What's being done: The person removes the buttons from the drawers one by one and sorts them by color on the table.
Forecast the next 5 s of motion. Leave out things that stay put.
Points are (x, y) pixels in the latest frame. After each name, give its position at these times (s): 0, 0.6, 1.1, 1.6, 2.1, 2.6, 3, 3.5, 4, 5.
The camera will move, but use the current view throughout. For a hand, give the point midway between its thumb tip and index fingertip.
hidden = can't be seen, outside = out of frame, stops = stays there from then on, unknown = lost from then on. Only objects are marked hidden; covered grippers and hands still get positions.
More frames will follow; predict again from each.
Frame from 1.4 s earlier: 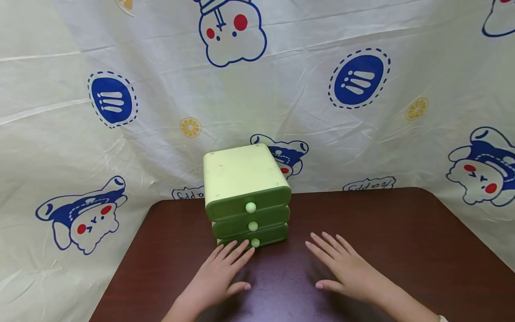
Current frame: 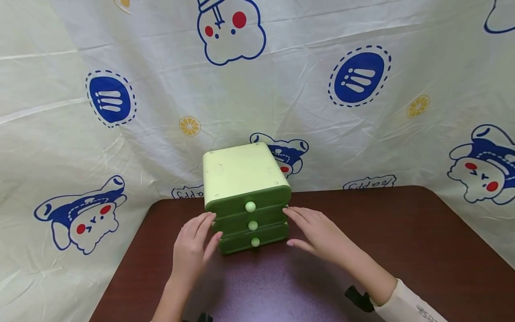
green drawer with round knob: (248, 201) (248, 201) (248, 201) (248, 201) (248, 201) (248, 204) (250, 209) (253, 218) (255, 225) (256, 228)
left hand: (228, 221) (214, 197) (217, 190) stops
right hand: (294, 224) (279, 215) (265, 211) (259, 209) (259, 209) (260, 212) (262, 219) (266, 230) (270, 245) (274, 257)

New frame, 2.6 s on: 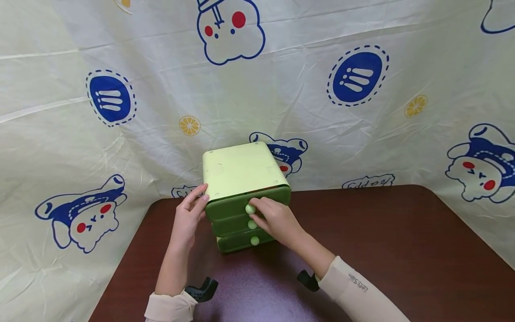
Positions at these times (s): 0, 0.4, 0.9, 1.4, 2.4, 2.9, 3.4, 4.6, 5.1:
green drawer with round knob: (248, 202) (250, 208) (252, 217) (255, 222) (255, 226) (258, 230) (261, 236) stops
right hand: (259, 210) (261, 218) (265, 228) (269, 243) (273, 255) (279, 265) (284, 276) (281, 281) (289, 287)

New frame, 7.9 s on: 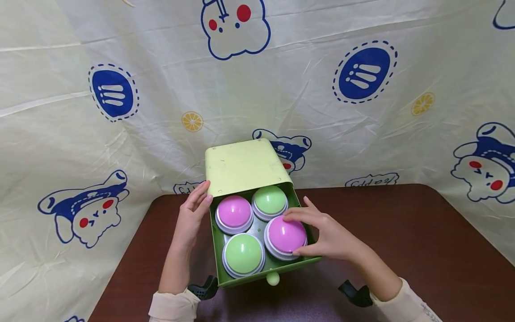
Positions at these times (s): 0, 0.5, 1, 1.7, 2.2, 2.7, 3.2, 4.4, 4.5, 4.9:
pink dome button: (286, 237) (289, 229) (302, 223) (343, 220) (363, 233) (380, 248) (393, 264) (397, 283) stops
right hand: (295, 235) (300, 229) (314, 221) (354, 218) (373, 230) (388, 242) (401, 256) (405, 274) stops

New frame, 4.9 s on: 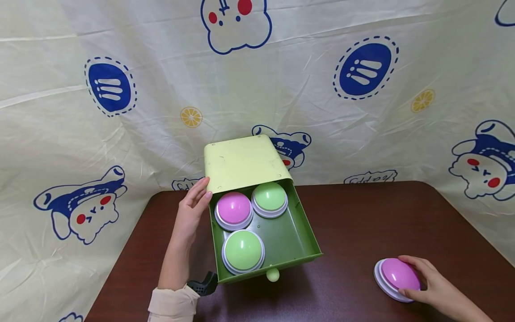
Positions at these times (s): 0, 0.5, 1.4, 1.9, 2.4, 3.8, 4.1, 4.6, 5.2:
right hand: (404, 269) (404, 258) (370, 233) (347, 225) (315, 221) (255, 242) (254, 244) (254, 249) (254, 251)

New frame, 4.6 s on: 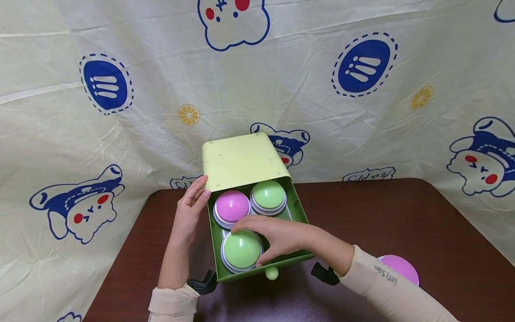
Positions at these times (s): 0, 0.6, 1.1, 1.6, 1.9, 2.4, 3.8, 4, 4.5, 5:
green dome button: (242, 250) (243, 250) (248, 245) (262, 232) (276, 230) (311, 226) (384, 281) (392, 293) (405, 306) (410, 313)
right hand: (253, 247) (253, 249) (259, 244) (275, 234) (289, 231) (324, 231) (393, 280) (399, 291) (415, 306) (432, 314)

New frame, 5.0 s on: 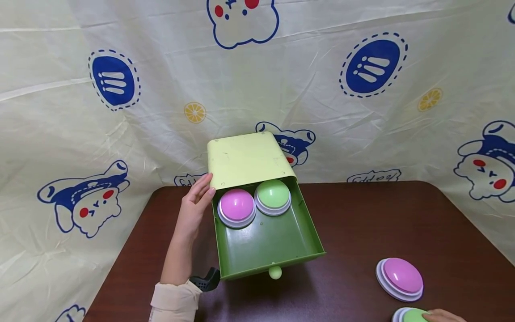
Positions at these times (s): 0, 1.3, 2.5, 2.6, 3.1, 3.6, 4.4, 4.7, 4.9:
right hand: (435, 319) (425, 318) (394, 257) (389, 254) (359, 239) (325, 223) (285, 202) (280, 201) (280, 204)

